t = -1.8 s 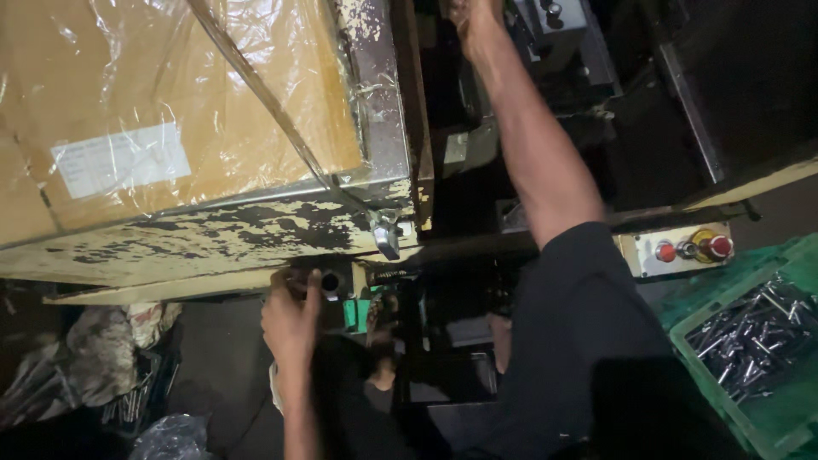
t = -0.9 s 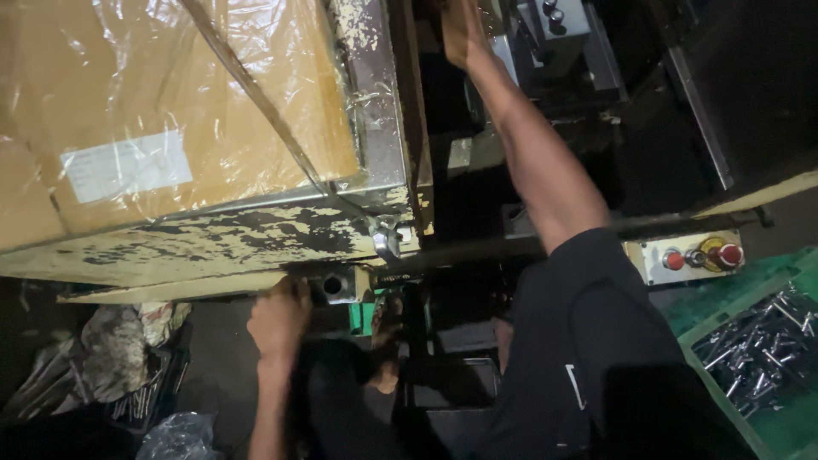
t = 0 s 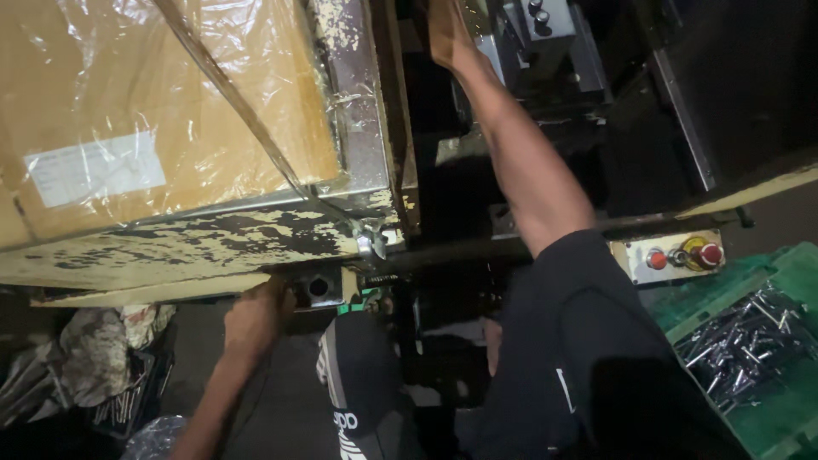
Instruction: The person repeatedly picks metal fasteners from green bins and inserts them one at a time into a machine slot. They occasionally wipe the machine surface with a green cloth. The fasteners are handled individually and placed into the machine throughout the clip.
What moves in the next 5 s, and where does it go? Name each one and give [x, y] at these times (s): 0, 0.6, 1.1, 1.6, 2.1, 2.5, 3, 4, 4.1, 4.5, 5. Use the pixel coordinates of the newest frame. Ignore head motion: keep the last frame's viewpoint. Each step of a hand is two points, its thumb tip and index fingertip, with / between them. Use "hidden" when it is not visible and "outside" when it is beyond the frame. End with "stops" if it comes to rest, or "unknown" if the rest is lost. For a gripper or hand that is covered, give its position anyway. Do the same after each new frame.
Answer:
sliding machine door with plastic-covered cardboard: [169, 153] [188, 132] [316, 170] [382, 124] [447, 124] [475, 60] stops
metal pin fastener: hidden hidden [698, 257] [721, 318] [750, 394] outside hidden hidden hidden hidden hidden
left hand: [290, 296]/[280, 285] [378, 277]/[347, 237] [437, 239]/[366, 200] [595, 279]/[524, 197] [717, 289]/[652, 180] [639, 282]/[651, 213] [553, 280]/[557, 259] [545, 307]/[551, 288] [542, 311]/[548, 294] [586, 405]/[598, 387] outside
right hand: [420, 30]/[433, 0] [443, 122]/[455, 82] [691, 264]/[687, 250] [650, 252]/[658, 238] [727, 385]/[733, 374] outside outside outside outside outside outside

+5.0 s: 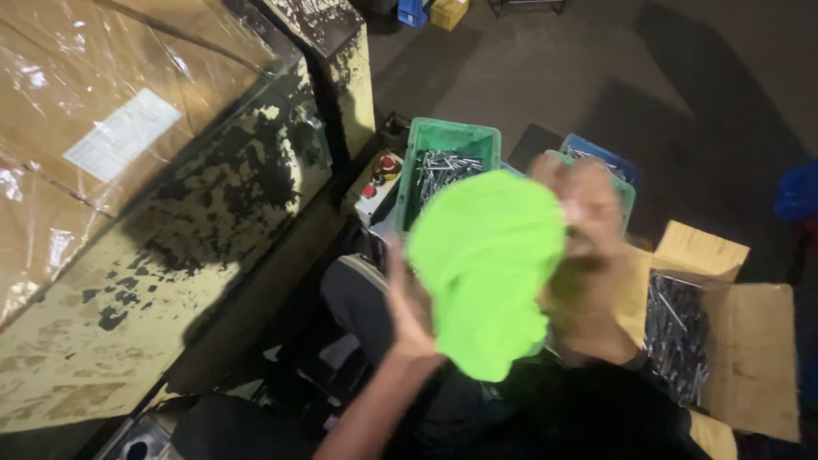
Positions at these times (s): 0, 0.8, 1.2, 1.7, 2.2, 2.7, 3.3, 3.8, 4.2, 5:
bright green cloth: [486, 266] [300, 328] [293, 345] [255, 336] [246, 317] [259, 314] [253, 317] stops
left hand: [387, 241]/[449, 218] [291, 333]/[262, 306] [274, 351]/[266, 336] [237, 341]/[235, 321] [259, 313]/[262, 307] [271, 316]/[267, 307] [275, 322]/[266, 310] [265, 330]/[260, 318] [261, 337]/[256, 318] [270, 323]/[261, 317]
right hand: [554, 213]/[538, 215] [285, 319]/[282, 332] [290, 340]/[304, 346] [277, 347]/[271, 337] [282, 358]/[265, 338] [301, 351]/[286, 327] [287, 346]/[274, 322] [279, 358]/[268, 336] [291, 352]/[283, 327] [277, 352]/[260, 314]

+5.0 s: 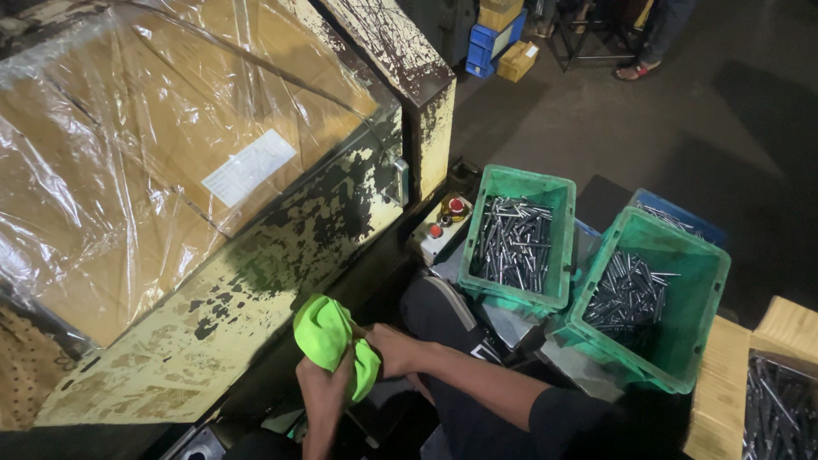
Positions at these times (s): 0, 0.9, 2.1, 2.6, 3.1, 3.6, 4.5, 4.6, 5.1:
bright green cloth: [334, 342] [334, 335] [335, 333] [340, 333] [520, 295] [622, 359] [647, 382] [639, 392] [639, 392]
left hand: [351, 346]/[341, 339] [367, 351]/[345, 330] [343, 349]/[343, 331] [356, 342]/[341, 325] [334, 345]/[307, 317] [334, 325]/[319, 311] [326, 329]/[316, 326] [324, 331]/[315, 329] [325, 327]/[320, 324]
right hand: [355, 375]/[341, 336] [359, 367]/[353, 347] [363, 364]/[341, 309] [362, 349]/[341, 317] [536, 310]/[537, 279] [648, 387]/[636, 365] [658, 390]/[651, 366] [663, 374]/[655, 361] [595, 274]/[584, 266]

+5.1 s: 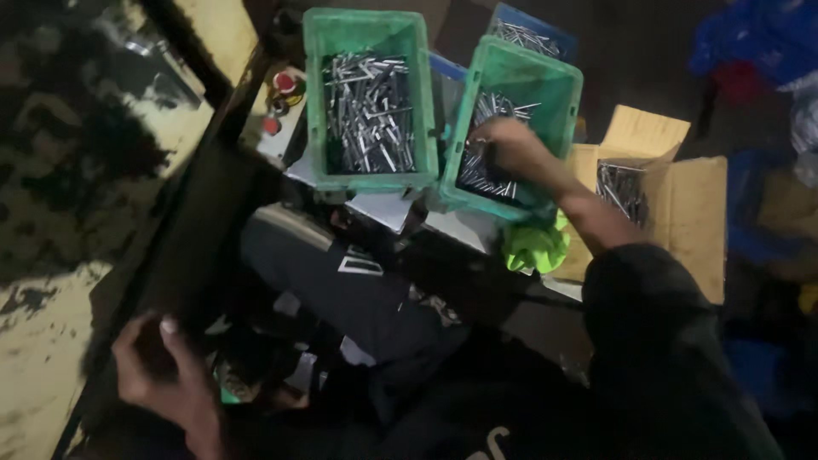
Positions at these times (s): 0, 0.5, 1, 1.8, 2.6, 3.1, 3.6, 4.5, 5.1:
sliding machine door with plastic-covered cardboard: [70, 204] [70, 204] outside outside outside stops
metal pin fastener: hidden hidden [509, 152] [216, 269] hidden hidden outside outside hidden
left hand: [165, 322]/[157, 319] [206, 236]/[177, 221] [229, 90]/[197, 72] [100, 358]/[50, 351] outside outside outside outside outside
right hand: [483, 145]/[471, 139] [465, 175]/[466, 165] [510, 137]/[506, 128] [191, 235]/[213, 270] outside outside outside outside outside

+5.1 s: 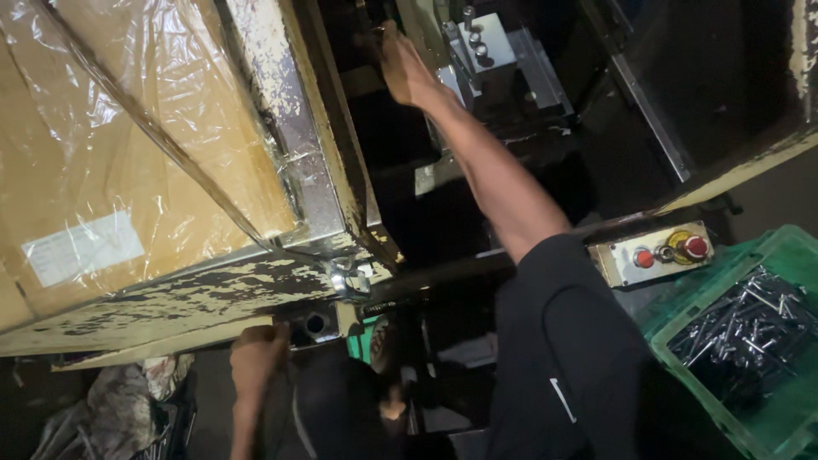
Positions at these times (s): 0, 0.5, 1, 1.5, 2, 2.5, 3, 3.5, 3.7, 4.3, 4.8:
sliding machine door with plastic-covered cardboard: [143, 204] [143, 204] [143, 204] [185, 209] [310, 264] [381, 278] [548, 282] [482, 190] stops
metal pin fastener: hidden hidden hidden [423, 184] [566, 314] outside outside hidden hidden hidden hidden
left hand: [283, 322]/[282, 335] [284, 331]/[278, 334] [284, 326]/[264, 332] [382, 295]/[327, 272] [423, 281]/[344, 257] [588, 304]/[505, 234] [717, 302]/[648, 210] [661, 295]/[658, 236] [590, 292]/[586, 271] [573, 321]/[570, 304] outside
right hand: [392, 50]/[385, 24] [386, 54]/[384, 30] [390, 61]/[388, 40] [438, 187]/[436, 155] [693, 301]/[661, 275] [674, 289]/[658, 277] outside outside outside outside outside

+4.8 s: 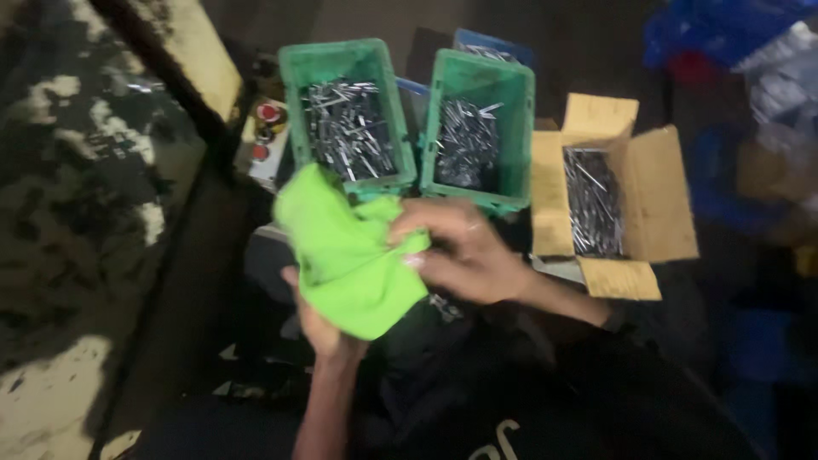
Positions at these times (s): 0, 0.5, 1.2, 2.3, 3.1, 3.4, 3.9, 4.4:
bright green cloth: [348, 253] [138, 323] [195, 327] [211, 313] [200, 301] [215, 296] [209, 304] [253, 284]
left hand: [282, 274]/[308, 229] [114, 336]/[91, 329] [178, 330]/[165, 317] [210, 306]/[191, 307] [229, 303]/[157, 303] [252, 298]/[164, 291] [217, 305]/[170, 296] [253, 300]/[214, 277]
right hand: [408, 258]/[391, 235] [232, 350]/[176, 333] [240, 357]/[174, 306] [262, 339]/[212, 306] [244, 350]/[206, 279] [254, 343]/[221, 276] [262, 345]/[203, 288] [260, 300]/[233, 265]

